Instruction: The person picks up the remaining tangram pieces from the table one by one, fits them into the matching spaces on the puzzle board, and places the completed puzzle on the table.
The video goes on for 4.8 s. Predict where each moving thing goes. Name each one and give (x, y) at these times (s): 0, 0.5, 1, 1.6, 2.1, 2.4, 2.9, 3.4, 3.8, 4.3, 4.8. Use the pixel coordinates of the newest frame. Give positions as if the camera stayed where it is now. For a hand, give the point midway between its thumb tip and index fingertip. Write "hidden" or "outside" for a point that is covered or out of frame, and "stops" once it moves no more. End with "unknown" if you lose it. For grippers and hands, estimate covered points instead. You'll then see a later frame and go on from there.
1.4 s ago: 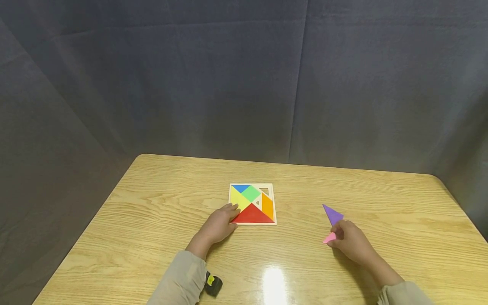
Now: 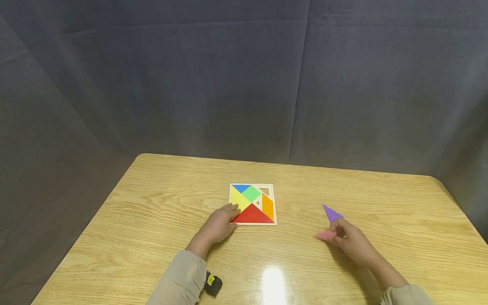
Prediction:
small pink triangular tangram piece: (326, 236) (319, 231) (315, 227) (312, 225) (307, 223) (303, 221) (296, 217) (293, 215) (290, 212) (285, 211) (281, 209)
right hand: (326, 230) (318, 225) (316, 222) (312, 220) (306, 216) (303, 215) (296, 210) (294, 207) (290, 205) (286, 204) (282, 202)

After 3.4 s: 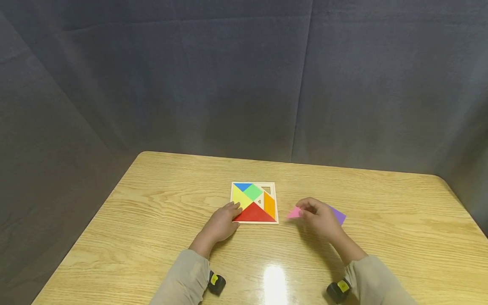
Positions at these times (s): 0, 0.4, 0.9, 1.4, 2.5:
small pink triangular tangram piece: (295, 213) (291, 211) (287, 210) (283, 208) (276, 204)
right hand: (296, 206) (292, 204) (288, 202) (284, 201) (277, 198)

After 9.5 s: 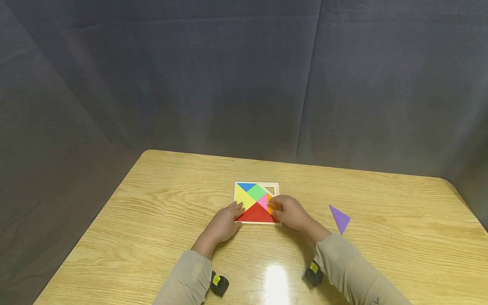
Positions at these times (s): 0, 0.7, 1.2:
right hand: (270, 204) (283, 202) (290, 203)

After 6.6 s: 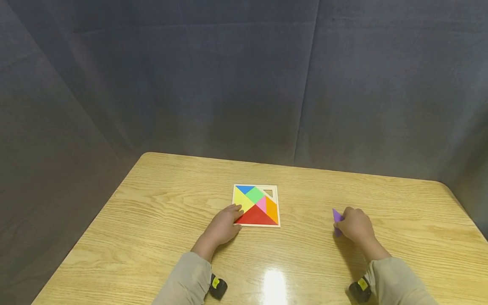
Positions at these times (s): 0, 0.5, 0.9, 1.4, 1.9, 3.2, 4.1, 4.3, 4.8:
purple triangular tangram piece: (338, 219) (337, 218) (336, 218) (336, 219) (336, 217) (326, 212) (316, 210) (311, 208) (305, 203)
right hand: (336, 219) (336, 220) (336, 219) (335, 219) (336, 213) (327, 207) (317, 203) (313, 201) (307, 197)

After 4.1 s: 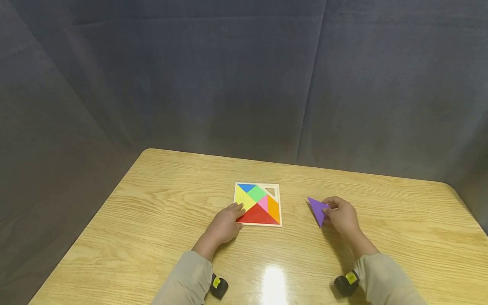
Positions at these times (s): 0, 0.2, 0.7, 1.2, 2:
purple triangular tangram piece: (319, 210) (314, 208) (307, 203) (302, 200) hidden
right hand: (320, 203) (316, 201) (309, 196) (304, 193) unknown

